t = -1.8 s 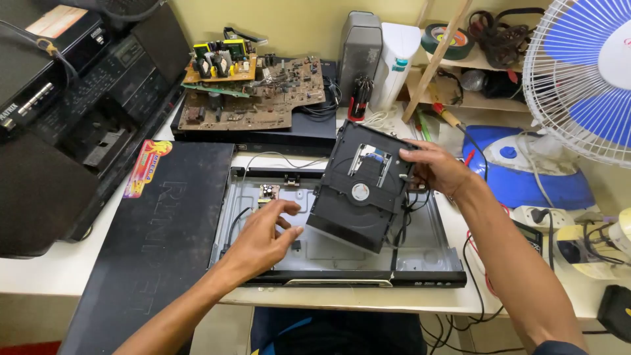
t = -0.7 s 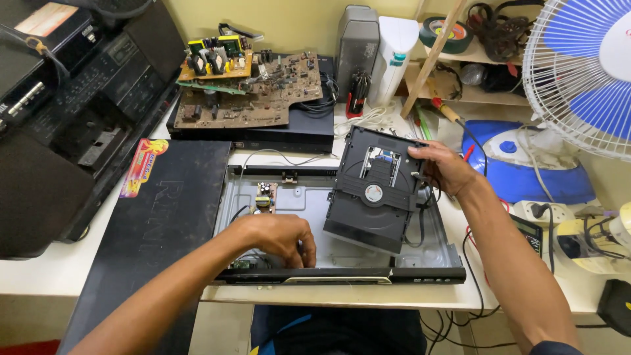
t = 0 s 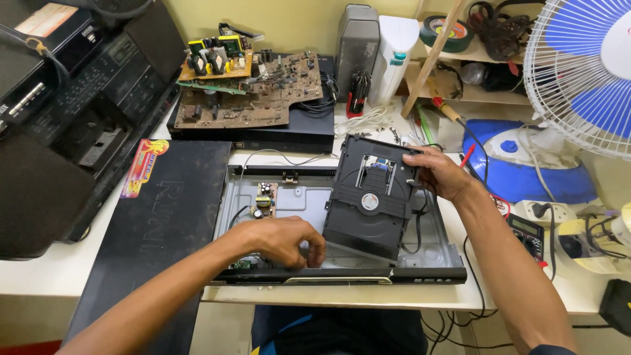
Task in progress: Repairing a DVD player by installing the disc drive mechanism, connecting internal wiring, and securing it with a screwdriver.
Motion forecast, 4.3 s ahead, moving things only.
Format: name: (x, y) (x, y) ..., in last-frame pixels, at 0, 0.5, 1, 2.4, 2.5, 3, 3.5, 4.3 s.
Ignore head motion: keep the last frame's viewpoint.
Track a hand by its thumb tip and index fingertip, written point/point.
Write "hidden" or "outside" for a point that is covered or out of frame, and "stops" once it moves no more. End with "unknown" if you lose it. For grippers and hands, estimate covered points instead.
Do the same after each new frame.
black disc drive mechanism: (371, 197) (377, 198) (382, 198) (390, 186) (391, 185) (391, 187) (395, 188) (398, 187)
left hand: (300, 267)/(313, 268) (329, 270)/(337, 267) (334, 263)/(350, 270) (340, 266)/(352, 269) stops
right hand: (406, 157)/(398, 153) (412, 156)/(403, 155) (417, 157)/(408, 153) (429, 150)/(425, 149) (429, 150)/(426, 149) (430, 152)/(428, 151) (431, 152)/(432, 152) (438, 152)/(439, 152)

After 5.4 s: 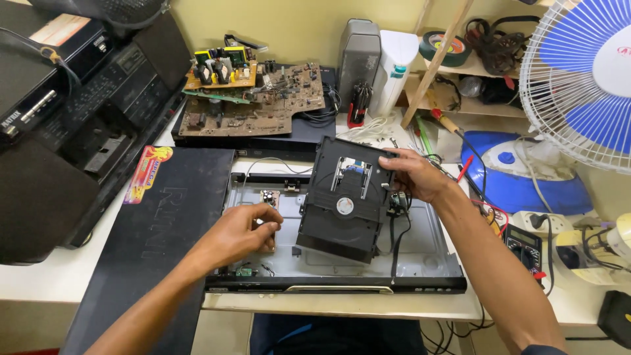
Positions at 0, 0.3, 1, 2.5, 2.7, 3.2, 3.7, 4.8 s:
black disc drive mechanism: (346, 200) (342, 209) (335, 224) (336, 228) (334, 228) (338, 226) (336, 229) (333, 229)
left hand: (273, 227)/(283, 224) (287, 212)/(289, 188) (298, 204)/(295, 202) (302, 214)/(300, 196) (302, 228)/(301, 202) (304, 238)/(308, 213) (301, 250)/(308, 219) (287, 259)/(298, 217)
right hand: (378, 158)/(371, 155) (369, 164)/(362, 163) (358, 183)/(354, 184) (378, 255)/(368, 227) (378, 263)/(366, 223) (381, 255)/(365, 218) (381, 252)/(363, 218) (378, 257)/(363, 218)

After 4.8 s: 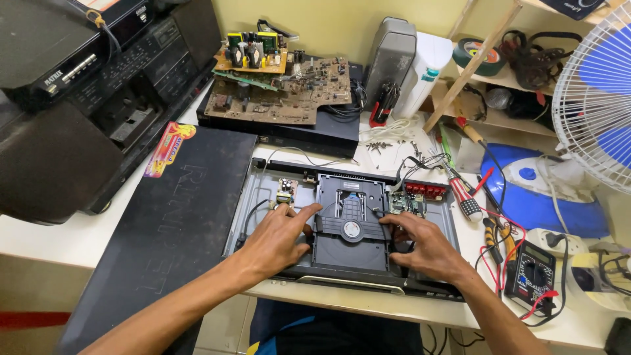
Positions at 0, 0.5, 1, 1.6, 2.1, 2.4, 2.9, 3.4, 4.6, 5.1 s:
black disc drive mechanism: (352, 225) (354, 224) (356, 226) (369, 231) stops
left hand: (303, 249)/(318, 208) (292, 245)/(314, 201) (290, 290)/(294, 264) (323, 302)/(314, 282) (320, 257)/(319, 245) (320, 256)/(318, 249) (317, 257)/(319, 247) (317, 257)/(320, 251) (316, 257)/(315, 249) (322, 258)/(320, 238)
right hand: (394, 257)/(382, 217) (399, 258)/(386, 217) (397, 259)/(386, 222) (411, 261)/(397, 224) (410, 260)/(397, 224) (409, 261)/(397, 225) (409, 261)/(394, 223) (409, 261)/(394, 223) (409, 260)/(393, 221) (408, 263)/(397, 225)

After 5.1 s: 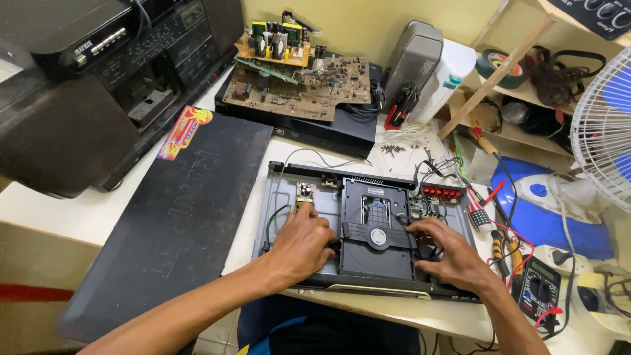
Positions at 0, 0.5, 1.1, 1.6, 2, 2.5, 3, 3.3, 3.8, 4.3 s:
black disc drive mechanism: (379, 233) (376, 231) (376, 230) (375, 230) (376, 230) (377, 230) (380, 234) (388, 240) stops
open DVD player chassis: (369, 234) (369, 234) (369, 234) (369, 234) (369, 234) (368, 233) (371, 237) (376, 245) stops
left hand: (334, 255)/(332, 236) (328, 255)/(327, 246) (328, 254)/(328, 246) (326, 254)/(327, 246) (327, 256)/(326, 246) (322, 246)/(324, 251) (327, 256)/(327, 257) (317, 264)/(344, 248) (331, 266)/(346, 249) (348, 281)/(342, 257)
right hand: (417, 268)/(410, 229) (418, 264)/(408, 225) (419, 266)/(408, 227) (418, 264)/(407, 226) (419, 264)/(407, 224) (421, 265)/(409, 224) (424, 267)/(412, 228) (431, 272)/(418, 233) stops

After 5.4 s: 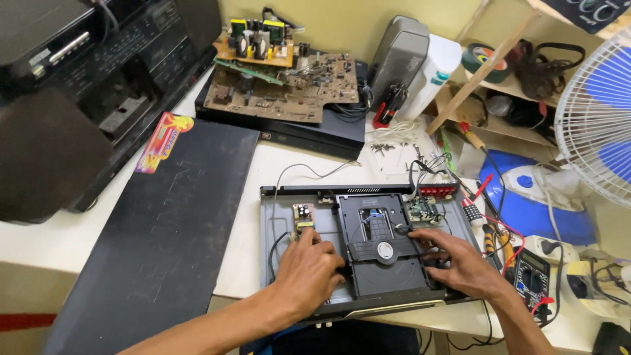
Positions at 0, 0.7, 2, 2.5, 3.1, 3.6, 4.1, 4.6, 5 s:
screwdriver with red-and-white striped handle: (467, 201) (467, 201) (467, 201) (467, 201) (467, 201) (470, 200) (476, 154) (443, 139) (438, 140)
left hand: (344, 281)/(341, 260) (365, 348)/(360, 276) (379, 299)/(387, 280) (378, 301)/(386, 280) (369, 337)/(380, 278) (404, 335)/(390, 274) (385, 311)/(374, 261) (379, 311)/(361, 273) (380, 313)/(361, 273)
right hand: (427, 270)/(409, 234) (451, 260)/(448, 233) (437, 165)/(430, 163) (453, 220)/(455, 191) (475, 176)/(474, 178) (465, 200)/(463, 202) (477, 163)/(473, 150) (459, 143)/(440, 133) (450, 142)/(440, 136)

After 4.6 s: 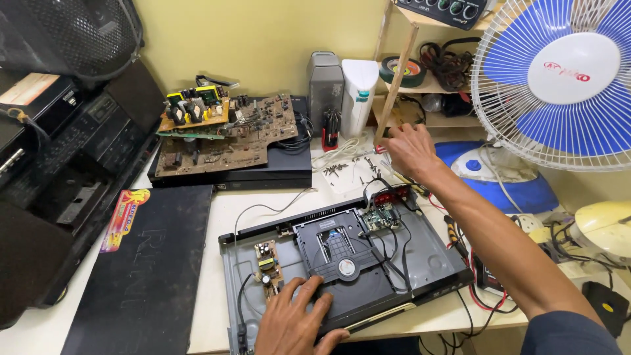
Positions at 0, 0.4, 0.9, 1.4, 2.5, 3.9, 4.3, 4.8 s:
screwdriver with red-and-white striped handle: (385, 149) (381, 150) (395, 167) (392, 223) (386, 260) (434, 297) (425, 294) (371, 269)
left hand: (349, 332)/(327, 298) (351, 333)/(328, 297) (320, 251)/(315, 222) (338, 207)/(336, 191) (336, 202)/(346, 200) (364, 322)/(364, 298) (358, 332)/(354, 290) (284, 284)/(293, 263)
right hand: (398, 149)/(381, 144) (392, 150)/(382, 146) (397, 174)/(388, 159) (392, 234)/(385, 209) (386, 269)/(380, 242) (425, 304)/(432, 282) (421, 306)/(430, 279) (383, 283)/(380, 261)

